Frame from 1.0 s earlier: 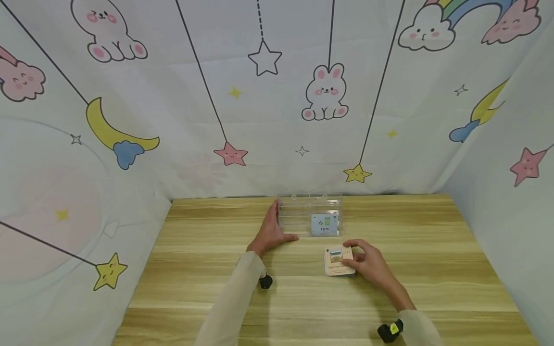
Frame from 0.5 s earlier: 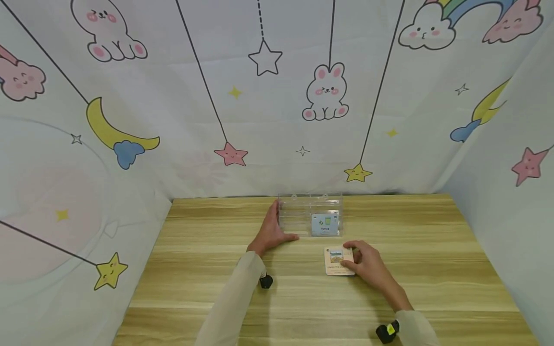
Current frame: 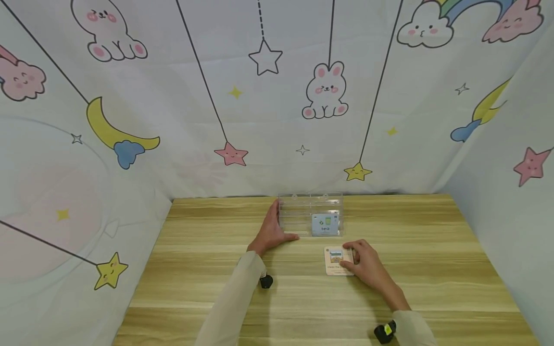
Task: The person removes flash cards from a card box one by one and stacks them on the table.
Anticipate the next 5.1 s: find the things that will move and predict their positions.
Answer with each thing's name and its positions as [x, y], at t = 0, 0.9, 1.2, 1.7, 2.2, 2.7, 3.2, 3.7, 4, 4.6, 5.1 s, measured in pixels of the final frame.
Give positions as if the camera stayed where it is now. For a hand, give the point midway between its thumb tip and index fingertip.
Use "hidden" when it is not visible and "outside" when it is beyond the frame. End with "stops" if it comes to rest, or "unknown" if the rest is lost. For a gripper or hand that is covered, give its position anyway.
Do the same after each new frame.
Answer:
right hand: [336, 253] [335, 255] [335, 255] [336, 253] [334, 235] [329, 224] [330, 223] [330, 223] [330, 223] [326, 229] [326, 220]

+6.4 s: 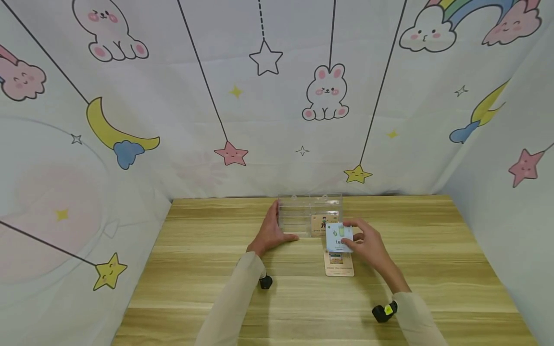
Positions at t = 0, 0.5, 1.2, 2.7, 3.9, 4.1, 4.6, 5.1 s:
light blue "tea" flash card: [339, 237] [340, 253] [339, 260] stops
right hand: [337, 231] [337, 246] [337, 253] [334, 255] [333, 231] [330, 226] stops

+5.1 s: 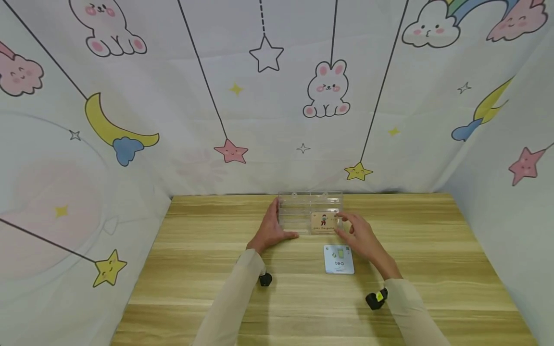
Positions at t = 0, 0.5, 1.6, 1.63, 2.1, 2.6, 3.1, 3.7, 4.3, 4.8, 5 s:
orange "play the guitar" flash card: [324, 223] [324, 223] [326, 221] [326, 221] [331, 223] [335, 233] [337, 247] [339, 255] stops
right hand: [330, 221] [330, 222] [327, 218] [327, 218] [330, 218] [335, 226] [337, 241] [338, 248] stops

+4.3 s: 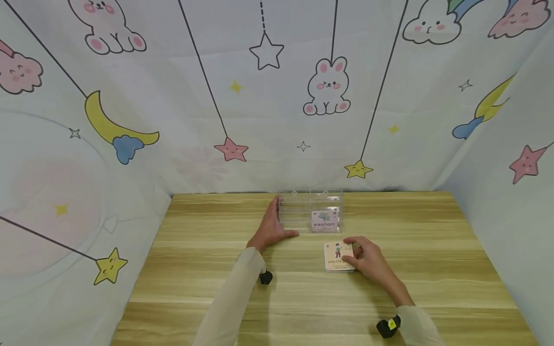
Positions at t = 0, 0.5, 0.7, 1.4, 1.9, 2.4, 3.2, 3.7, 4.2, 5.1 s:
pink "elephant" flash card: [325, 221] [325, 221] [325, 221] [325, 221] [325, 221] [325, 221] [325, 221] [326, 217] [329, 216] [342, 240]
right hand: [337, 248] [337, 249] [337, 249] [336, 250] [337, 241] [331, 224] [326, 221] [327, 218] [330, 216] [340, 233]

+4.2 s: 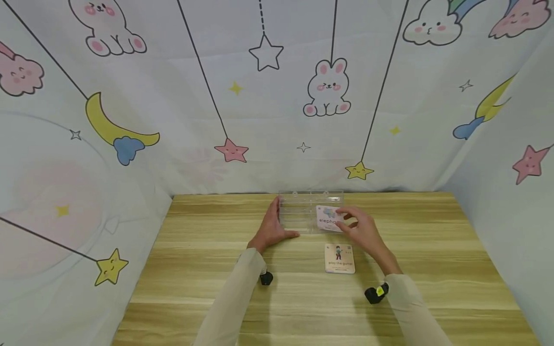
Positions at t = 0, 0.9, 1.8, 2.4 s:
pink "elephant" flash card: [329, 218] [341, 242] [339, 256] [339, 257]
right hand: [330, 217] [340, 235] [338, 250] [337, 251]

